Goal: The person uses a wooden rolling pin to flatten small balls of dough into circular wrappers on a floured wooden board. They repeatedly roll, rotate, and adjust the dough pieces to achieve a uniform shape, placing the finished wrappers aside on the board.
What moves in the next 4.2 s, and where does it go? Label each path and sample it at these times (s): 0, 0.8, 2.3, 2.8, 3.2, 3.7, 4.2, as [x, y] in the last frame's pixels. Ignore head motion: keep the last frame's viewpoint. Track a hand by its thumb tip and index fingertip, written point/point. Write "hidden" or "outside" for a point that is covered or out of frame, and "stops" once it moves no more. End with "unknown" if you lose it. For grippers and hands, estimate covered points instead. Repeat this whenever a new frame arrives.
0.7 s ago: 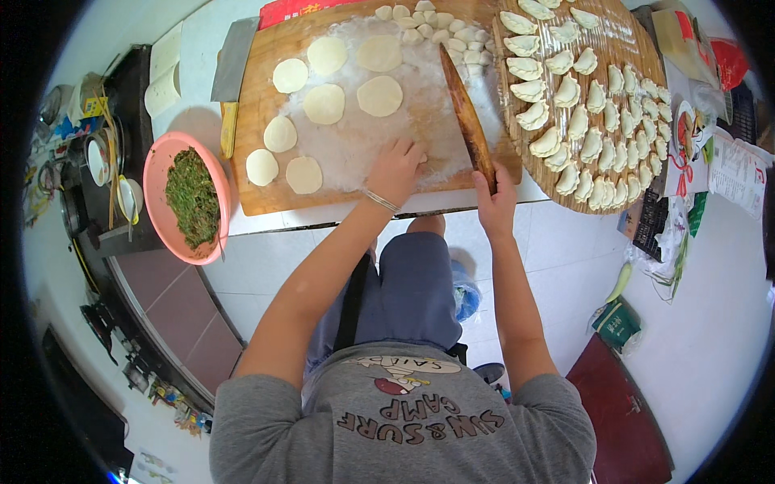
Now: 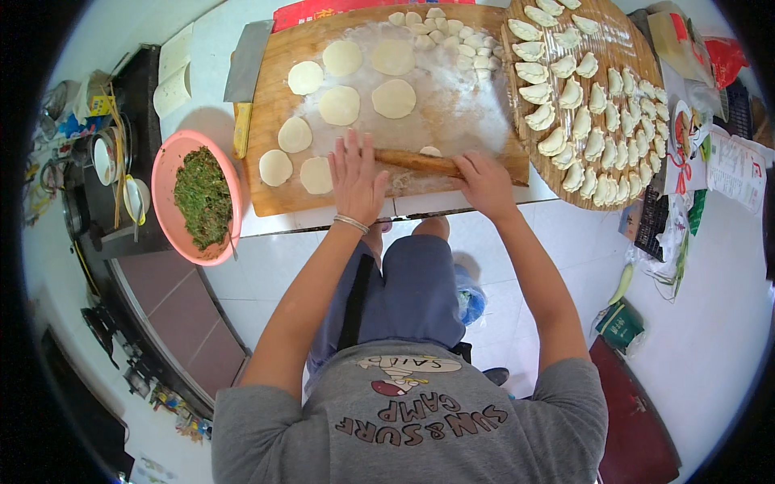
wooden rolling pin: [424, 163] [421, 165] [434, 175] [433, 166] [441, 154] [456, 122] [423, 161]
flattened dough wrapper: [430, 154] [430, 154] [430, 154] [430, 154] [449, 161] [426, 159] [426, 159]
left hand: [389, 169]/[364, 134] [404, 175]/[386, 135] [402, 180]/[392, 141] [407, 186]/[397, 146] [445, 166]/[447, 146] [411, 167]/[398, 145] [398, 161]/[385, 123]
right hand: [458, 177]/[457, 150] [454, 172]/[456, 139] [460, 177]/[462, 143] [462, 182]/[467, 152] [469, 175]/[473, 154] [481, 165]/[489, 149] [449, 169]/[454, 133]

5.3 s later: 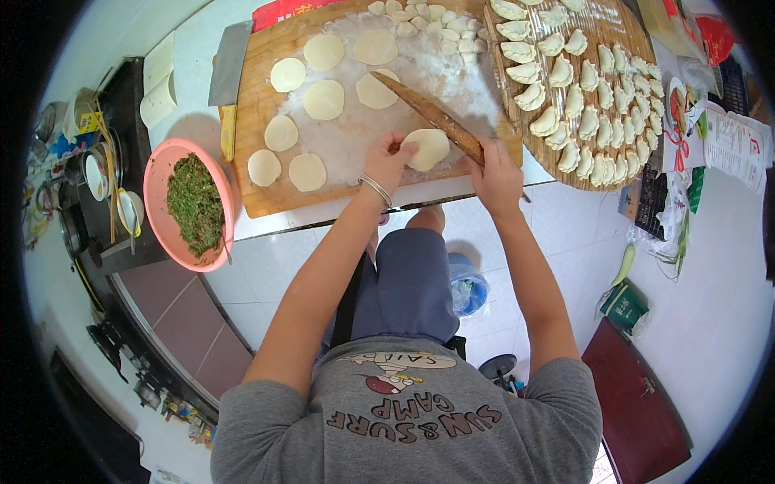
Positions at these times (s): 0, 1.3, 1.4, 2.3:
wooden rolling pin: [438, 120] [412, 115] [423, 117] [456, 119]
flattened dough wrapper: [426, 149] [415, 118] [414, 115] hidden
left hand: [415, 147]/[410, 140] [407, 168]/[388, 135] [414, 156]/[392, 124] [466, 77]/[472, 61]
right hand: [470, 160]/[479, 139] [458, 152]/[451, 151] [466, 153]/[454, 164] [494, 179]/[481, 188]

